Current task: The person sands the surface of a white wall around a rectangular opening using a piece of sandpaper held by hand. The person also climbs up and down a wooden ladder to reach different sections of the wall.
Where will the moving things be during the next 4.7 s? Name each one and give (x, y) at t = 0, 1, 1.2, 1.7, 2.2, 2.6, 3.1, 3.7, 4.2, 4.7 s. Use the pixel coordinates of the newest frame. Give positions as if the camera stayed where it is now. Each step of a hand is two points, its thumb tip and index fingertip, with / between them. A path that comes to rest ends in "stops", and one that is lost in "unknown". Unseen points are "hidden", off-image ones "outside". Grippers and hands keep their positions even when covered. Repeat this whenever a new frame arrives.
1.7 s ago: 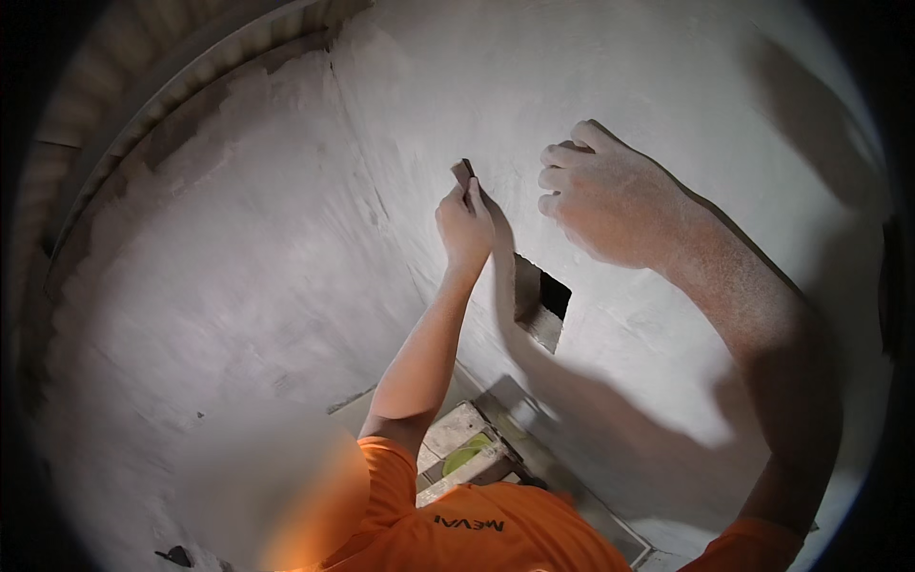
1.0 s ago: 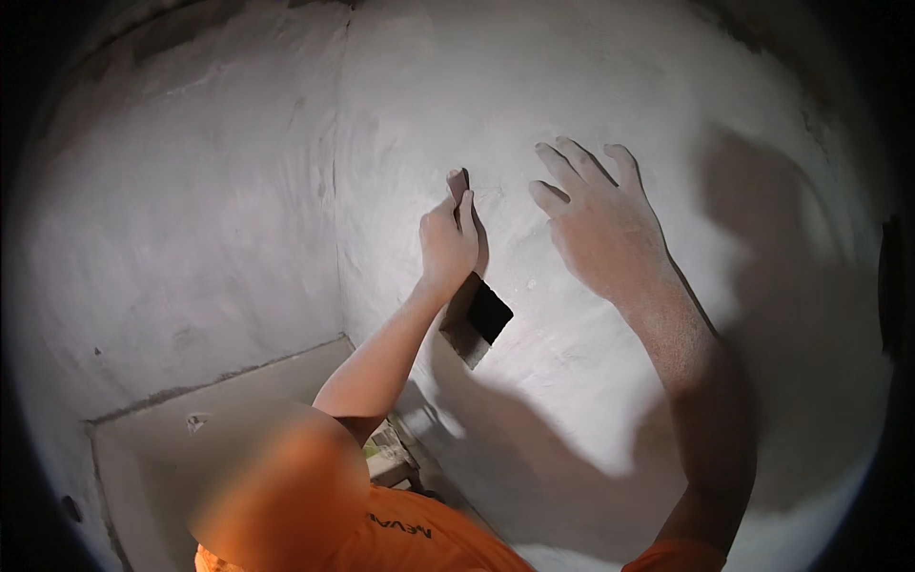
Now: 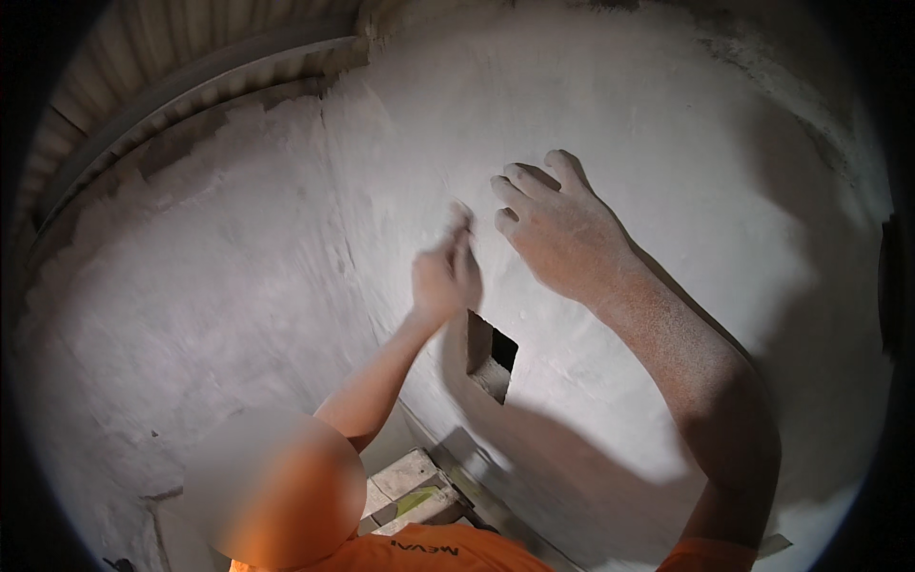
folded brown sandpaper: (459, 222) (452, 209) (470, 209) (423, 192) (449, 199) (459, 210) (421, 171) (462, 295) (490, 198) (493, 132)
left hand: (465, 235)/(460, 250) (457, 222)/(454, 234) (484, 227)/(475, 241) (435, 201)/(439, 215) (460, 215)/(459, 227) (473, 221)/(473, 237) (434, 177)/(436, 197) (472, 310)/(472, 295) (460, 301)/(452, 260) (450, 319)/(446, 274)
right hand: (521, 230)/(527, 222) (519, 236)/(525, 229) (519, 235)/(523, 229) (515, 243)/(515, 238) (528, 254)/(526, 247) (524, 252)/(530, 249) (530, 248)/(526, 245) (493, 323)/(451, 283) (507, 208)/(485, 192) (503, 174)/(501, 160)

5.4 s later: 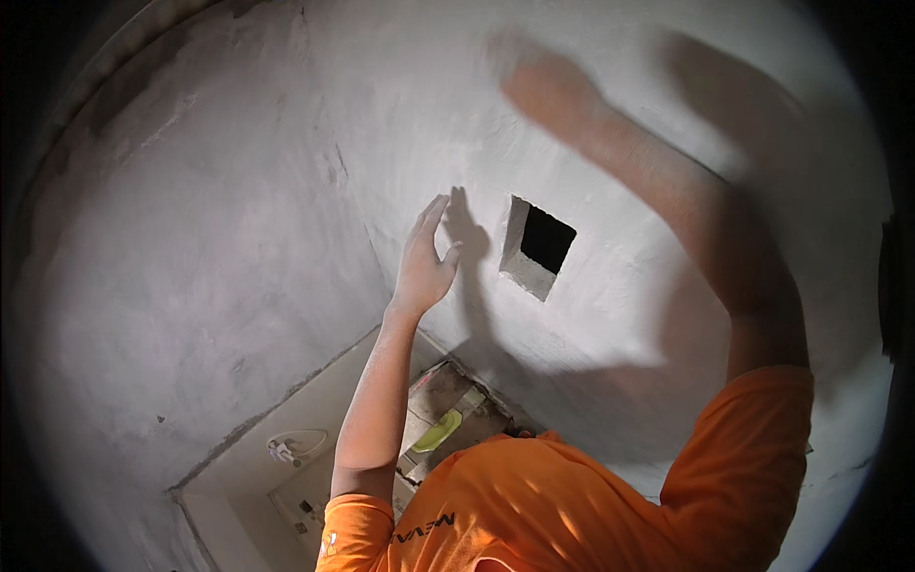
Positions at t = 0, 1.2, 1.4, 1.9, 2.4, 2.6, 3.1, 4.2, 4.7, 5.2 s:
folded brown sandpaper: (503, 53) (442, 133) (414, 40) outside (416, 9) (404, 19) (472, 15) (470, 4) outside outside
left hand: (453, 247)/(440, 198) (458, 152)/(449, 146) (435, 58)/(427, 61) (456, 8)/outside (436, 23)/(420, 1) (415, 30)/(401, 8) (456, 35)/(463, 9) (441, 17)/outside (400, 1)/outside outside
right hand: (504, 79)/(498, 69) (450, 125)/(452, 126) (497, 23)/(486, 10) (518, 14)/outside outside outside outside outside outside outside

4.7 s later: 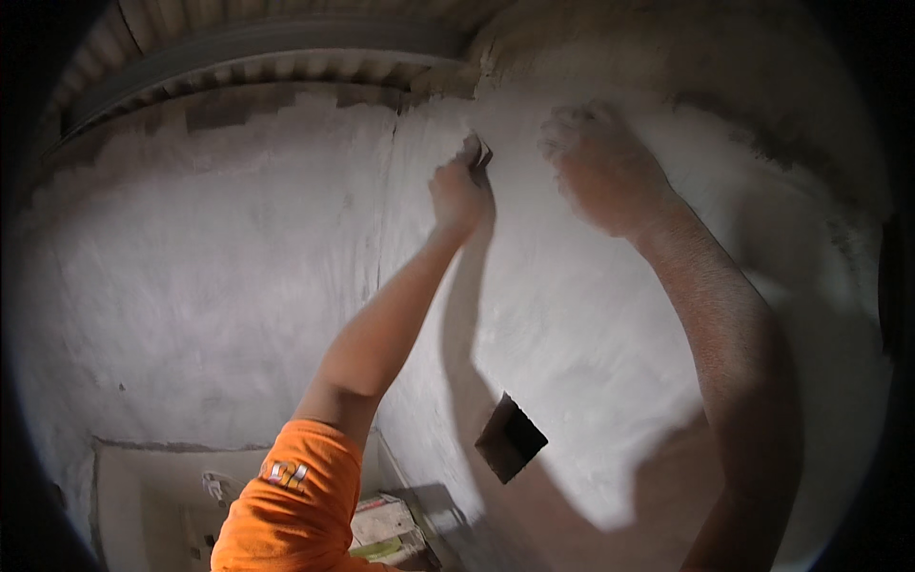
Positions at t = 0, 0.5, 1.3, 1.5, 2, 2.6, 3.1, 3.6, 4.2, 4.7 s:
folded brown sandpaper: (478, 153) (536, 157) (503, 119) (534, 130) (500, 121) (498, 160) (445, 138) (500, 170) (493, 132) (575, 176)
left hand: (475, 168)/(485, 146) (509, 161)/(524, 127) (491, 135)/(509, 108) (517, 142)/(533, 117) (495, 134)/(502, 102) (482, 168)/(493, 138) (450, 168)/(459, 130) (488, 194)/(504, 154) (504, 157)/(509, 125) (550, 187)/(561, 159)
right hand: (562, 163)/(557, 152) (567, 147)/(564, 148) (575, 119)/(576, 122) (581, 119)/(580, 121) (582, 119)/(575, 111) (577, 133)/(570, 117) (567, 142)/(561, 123) (573, 141)/(563, 123) (584, 125)/(586, 118) (619, 194)/(615, 138)

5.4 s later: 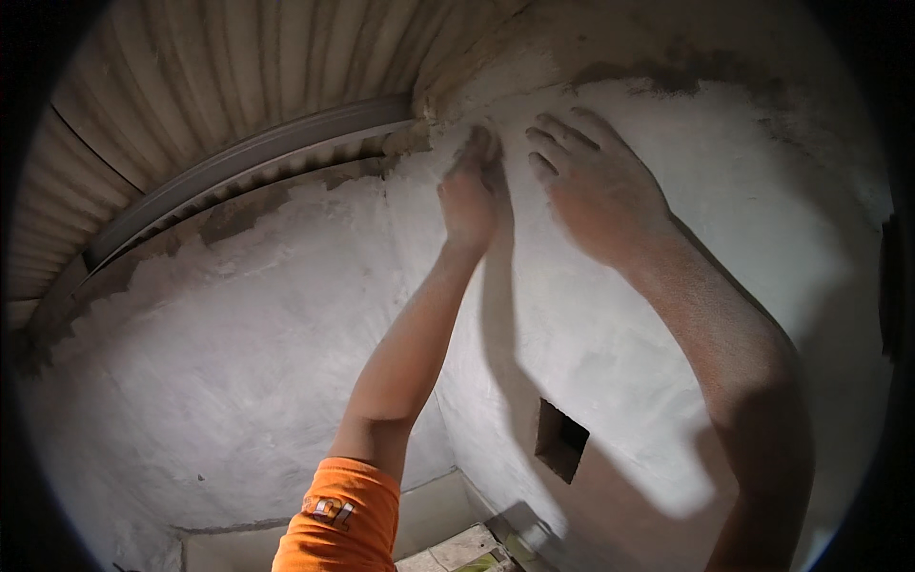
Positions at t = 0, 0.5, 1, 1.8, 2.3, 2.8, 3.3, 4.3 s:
folded brown sandpaper: (485, 149) (496, 147) (451, 226) (527, 276) (513, 279) (482, 326) (489, 317) (472, 310)
left hand: (484, 160)/(483, 129) (489, 159)/(485, 132) (478, 251)/(478, 217) (523, 306)/(515, 256) (519, 306)/(503, 271) (492, 348)/(479, 321) (499, 351)/(491, 312) (488, 328)/(473, 303)
right hand: (555, 185)/(549, 154) (555, 187)/(550, 159) (544, 206)/(541, 180) (550, 211)/(548, 199) (545, 307)/(536, 281) (552, 404)/(532, 380) (553, 388)/(547, 372) (552, 392)/(548, 382)

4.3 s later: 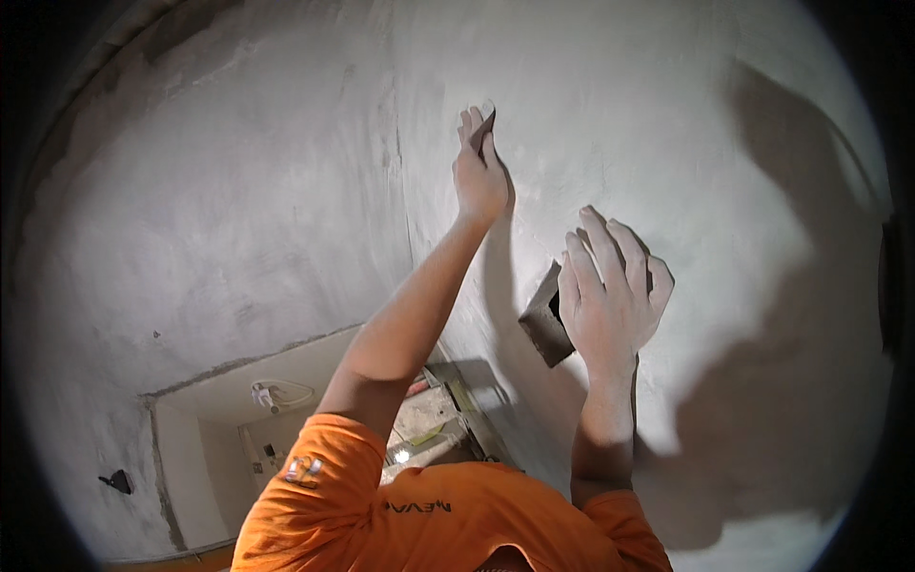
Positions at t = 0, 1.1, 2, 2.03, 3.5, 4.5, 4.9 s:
folded brown sandpaper: (483, 124) (507, 113) (483, 116) (482, 123) (530, 112) (457, 98) (483, 113)
left hand: (499, 150)/(485, 116) (469, 266)/(444, 225) (417, 267)/(408, 238) (420, 266)/(411, 237) (499, 127)/(503, 91) (476, 110)/(469, 85) (484, 139)/(486, 103)
right hand: (577, 257)/(577, 242) (509, 130)/(497, 116) (495, 132)/(496, 116) (494, 150)/(496, 136) (586, 103)/(558, 80) (553, 107)/(555, 97) (554, 106)/(550, 95)

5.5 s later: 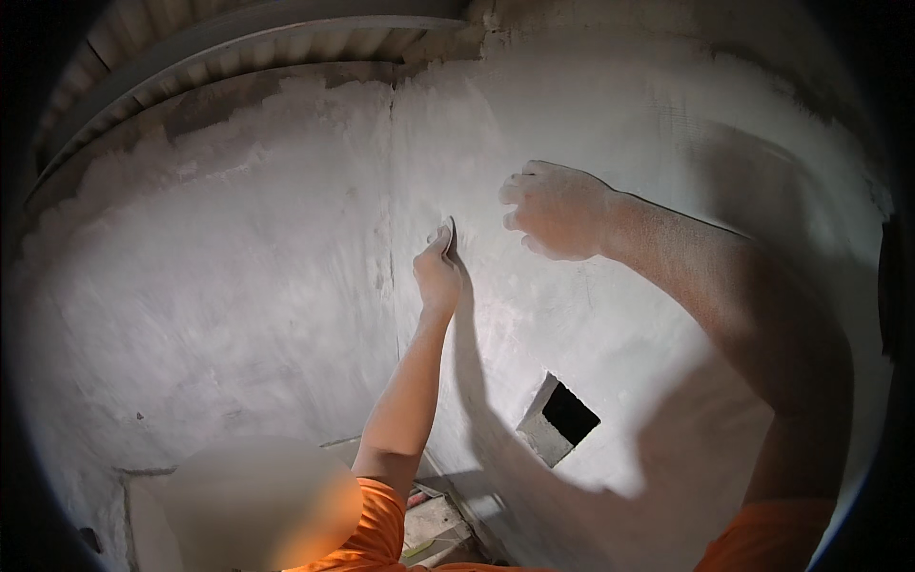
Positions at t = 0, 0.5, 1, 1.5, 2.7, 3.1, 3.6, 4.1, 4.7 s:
folded brown sandpaper: (445, 236) (489, 259) (461, 250) (442, 241) (489, 253) (488, 255) (475, 257) (522, 297) (526, 264)
left hand: (457, 250)/(455, 229) (472, 267)/(476, 243) (461, 258)/(464, 238) (454, 260)/(455, 235) (478, 261)/(480, 249) (474, 274)/(477, 246) (469, 278)/(472, 250) (506, 322)/(523, 281) (515, 303)/(529, 269)
right hand: (535, 241)/(531, 226) (526, 243)/(527, 233) (534, 246)/(537, 234) (523, 247)/(524, 233) (529, 240)/(536, 233) (535, 243)/(537, 237) (532, 245)/(534, 235) (521, 246)/(524, 238) (567, 376)/(569, 343)

